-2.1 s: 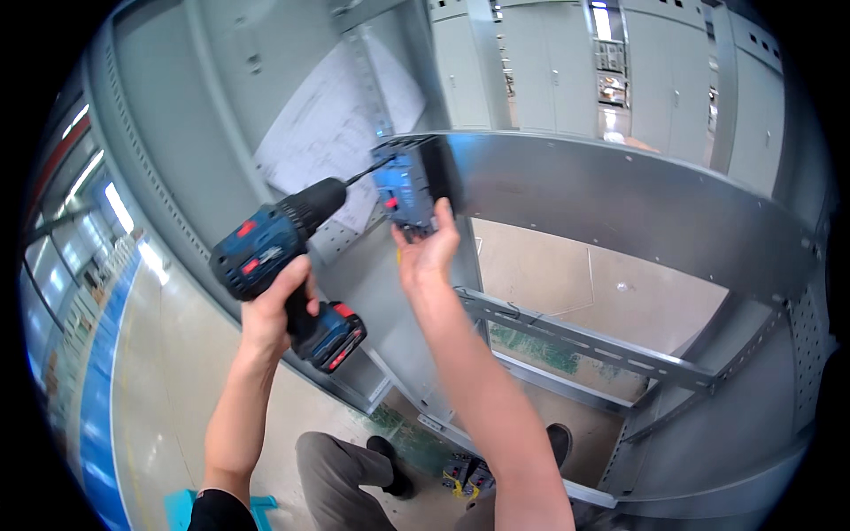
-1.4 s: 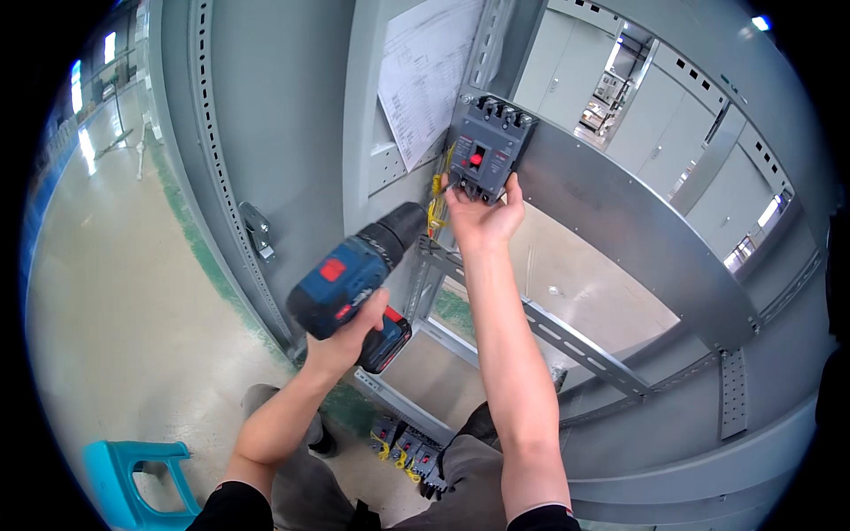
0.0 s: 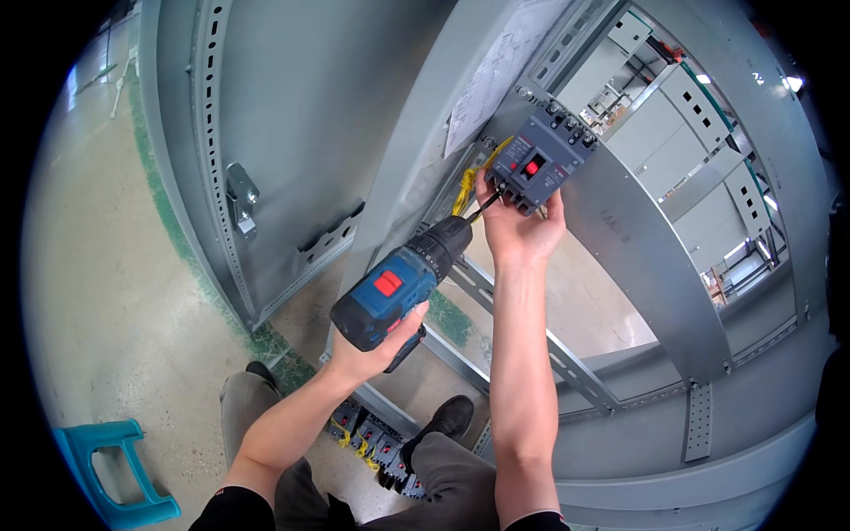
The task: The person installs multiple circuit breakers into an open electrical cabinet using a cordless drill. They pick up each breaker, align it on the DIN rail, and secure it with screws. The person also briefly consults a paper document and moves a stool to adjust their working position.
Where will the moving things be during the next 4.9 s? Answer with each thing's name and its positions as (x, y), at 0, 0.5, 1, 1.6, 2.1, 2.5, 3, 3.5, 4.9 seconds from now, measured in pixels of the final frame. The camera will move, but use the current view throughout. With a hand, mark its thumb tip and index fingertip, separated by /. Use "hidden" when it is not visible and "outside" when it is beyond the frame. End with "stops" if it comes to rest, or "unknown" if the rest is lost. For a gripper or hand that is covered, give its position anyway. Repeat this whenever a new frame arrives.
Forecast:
blue cordless drill: (398, 288) (404, 289) (421, 299) (385, 280) (421, 283) (436, 288) (440, 283) (413, 269) (434, 221)
left hand: (422, 308)/(416, 300) (424, 315)/(419, 301) (434, 331)/(421, 305) (418, 299)/(415, 302) (438, 323)/(424, 293) (435, 310)/(432, 302) (444, 315)/(435, 297) (437, 300)/(430, 296) (477, 240)/(464, 238)
right hand: (554, 184)/(529, 165) (554, 184)/(527, 167) (552, 186)/(531, 163) (555, 186)/(528, 167) (551, 188)/(533, 160) (559, 185)/(531, 163) (553, 189)/(525, 164) (553, 211)/(511, 200) (458, 442)/(450, 436)

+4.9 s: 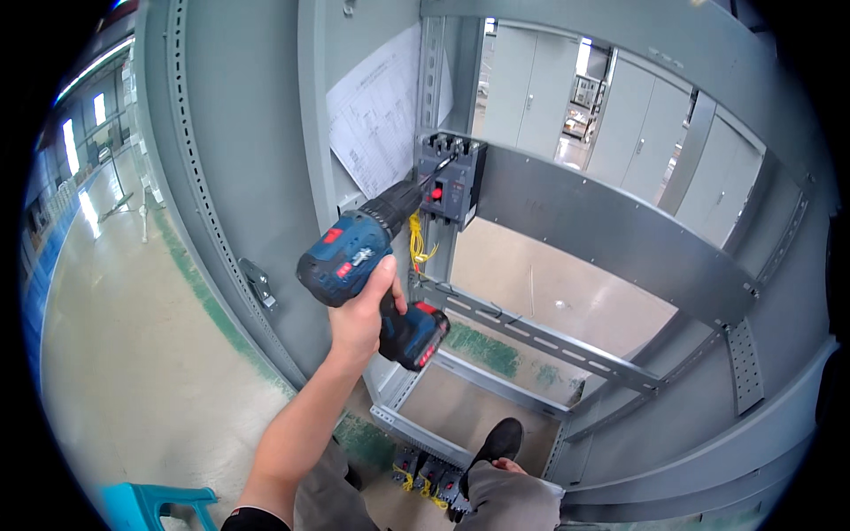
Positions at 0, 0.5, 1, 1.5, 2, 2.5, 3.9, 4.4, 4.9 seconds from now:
blue cordless drill: (361, 259) (359, 262) (402, 284) (371, 241) (358, 215) (293, 390) (251, 439) stops
grey circuit breaker with yellow wires: (408, 461) (408, 461) (408, 461) (408, 461) (408, 461) (408, 461) (408, 461) (405, 462) (387, 486)
left hand: (394, 262)/(390, 265) (384, 249)/(397, 266) (432, 284)/(431, 288) (409, 255)/(397, 255) (403, 227)/(392, 240) (303, 400)/(323, 402) (231, 434)/(258, 439) stops
right hand: (512, 463)/(507, 460) (512, 462)/(507, 460) (507, 459)/(503, 457) (505, 460)/(501, 458) (511, 457)/(507, 453) (533, 474)/(530, 469) (426, 502)/(428, 495) (391, 492)/(389, 489) (399, 510)/(412, 508)

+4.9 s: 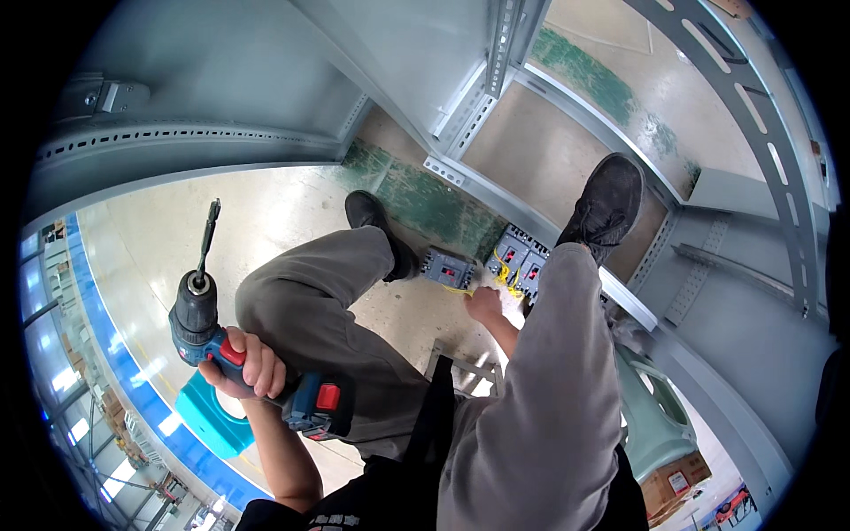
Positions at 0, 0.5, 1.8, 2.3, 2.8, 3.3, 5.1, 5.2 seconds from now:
blue cordless drill: (219, 352) (227, 328) (271, 299) (173, 413) hidden hidden hidden hidden
left hand: (197, 367)/(235, 345) (209, 357)/(255, 338) (273, 319)/(309, 304) (266, 479)/(254, 421) unknown
right hand: (463, 297)/(478, 291) (448, 267)/(471, 266) unknown

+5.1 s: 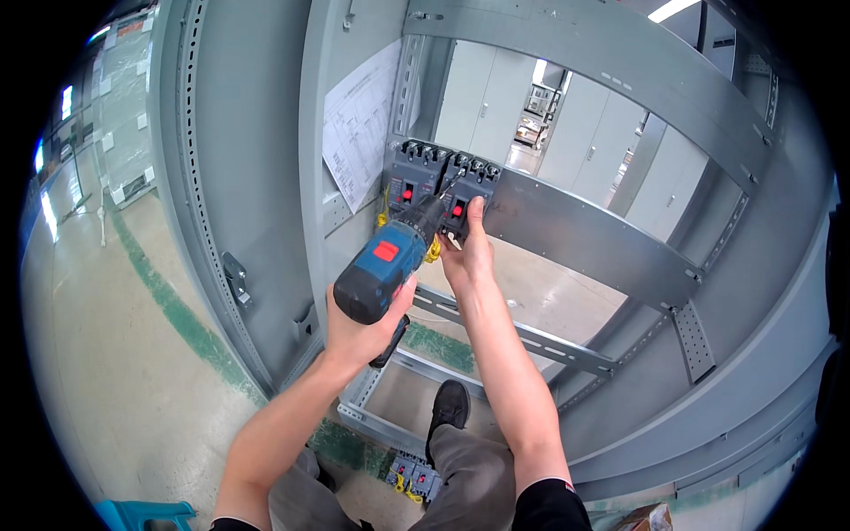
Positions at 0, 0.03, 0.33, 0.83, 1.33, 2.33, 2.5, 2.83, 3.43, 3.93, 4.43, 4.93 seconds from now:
blue cordless drill: (385, 263) (385, 263) (386, 262) (373, 273) (452, 150) (418, 136) (418, 137) (429, 139) (444, 139) (443, 152) (445, 137) (443, 131)
grey circuit breaker with yellow wires: (469, 196) (468, 196) (470, 197) (464, 195) (471, 196) (453, 191) stops
left hand: (412, 282)/(405, 287) (411, 282)/(404, 286) (412, 282)/(404, 284) (409, 290)/(398, 283) (448, 180)/(434, 160) (433, 168)/(429, 168) (445, 171)/(440, 169) (445, 175)/(440, 176) (448, 173)/(436, 169) (452, 186)/(444, 185) (455, 180)/(452, 179) (454, 171)/(449, 172)
right hand: (482, 200)/(456, 212) (481, 200)/(456, 212) (481, 200)/(456, 213) (480, 199)/(455, 210) (470, 198)/(453, 212) (455, 194)/(457, 209) (457, 193)/(457, 208) (452, 193)/(452, 207) stops

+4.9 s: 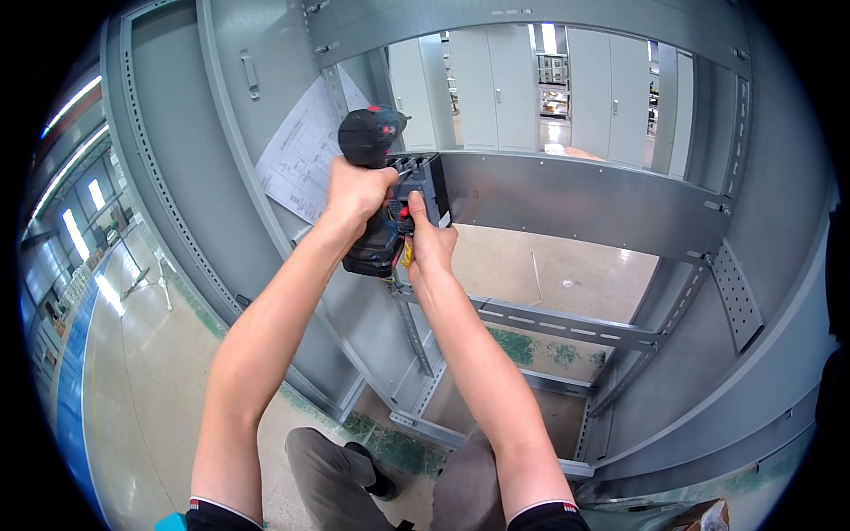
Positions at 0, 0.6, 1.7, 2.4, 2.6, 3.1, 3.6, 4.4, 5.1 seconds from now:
blue cordless drill: (368, 143) (387, 145) (391, 136) (318, 283) (315, 306) (338, 270) (351, 268) (354, 260) (359, 274)
grey circuit breaker with yellow wires: (422, 190) (426, 189) (434, 184) (418, 187) (422, 185) (428, 183) (424, 185) (427, 183) (437, 205)
left hand: (393, 175)/(388, 178) (400, 177)/(391, 178) (410, 170)/(404, 171) (345, 286)/(345, 288) (341, 316)/(343, 314) (358, 286)/(359, 282) (373, 283)/(371, 282) (376, 278)/(369, 269) (377, 295)/(371, 287)
right hand: (414, 196)/(429, 206) (416, 195)/(427, 204) (408, 188)/(451, 198) (411, 173)/(453, 183) (420, 173)/(453, 180) (431, 176)/(459, 179) (429, 176)/(457, 180) (444, 181)/(461, 190) (465, 213)/(432, 209)

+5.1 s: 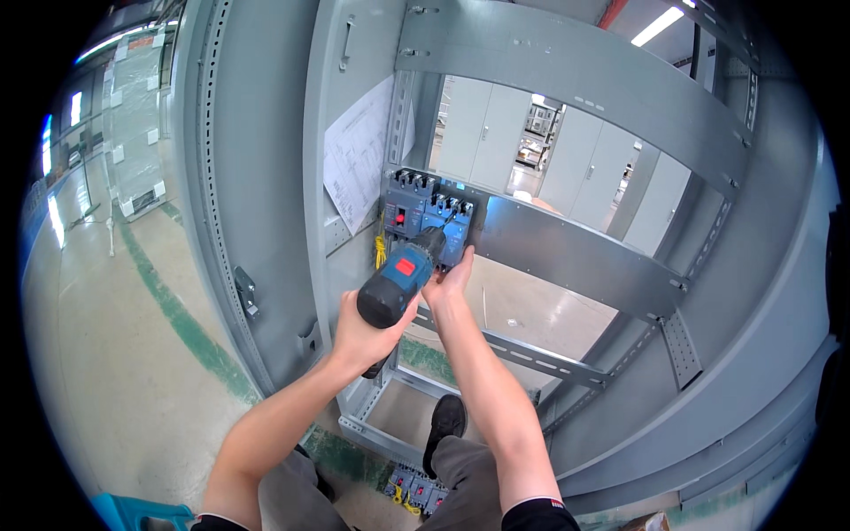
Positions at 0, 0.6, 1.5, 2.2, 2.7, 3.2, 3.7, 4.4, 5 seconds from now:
blue cordless drill: (400, 279) (405, 268) (404, 278) (403, 259) (396, 279) (362, 269) (383, 341) (417, 328) (427, 319)
grey circuit breaker with yellow wires: (449, 230) (456, 219) (453, 220) (456, 218) (449, 224) (442, 222) (438, 237) (456, 234) (465, 235)
left hand: (416, 302)/(406, 293) (422, 289)/(415, 291) (425, 297)/(418, 300) (422, 284)/(414, 280) (418, 298)/(410, 300) (390, 285)/(385, 280) (392, 349)/(391, 344) (424, 339)/(414, 324) (427, 340)/(412, 300)
right hand: (474, 244)/(442, 232) (481, 236)/(456, 224) (477, 238)/(454, 224) (479, 237)/(458, 223) (474, 244)/(451, 232) (477, 243)/(447, 239) (473, 247)/(449, 239) (480, 246)/(457, 237) (487, 242)/(461, 238)

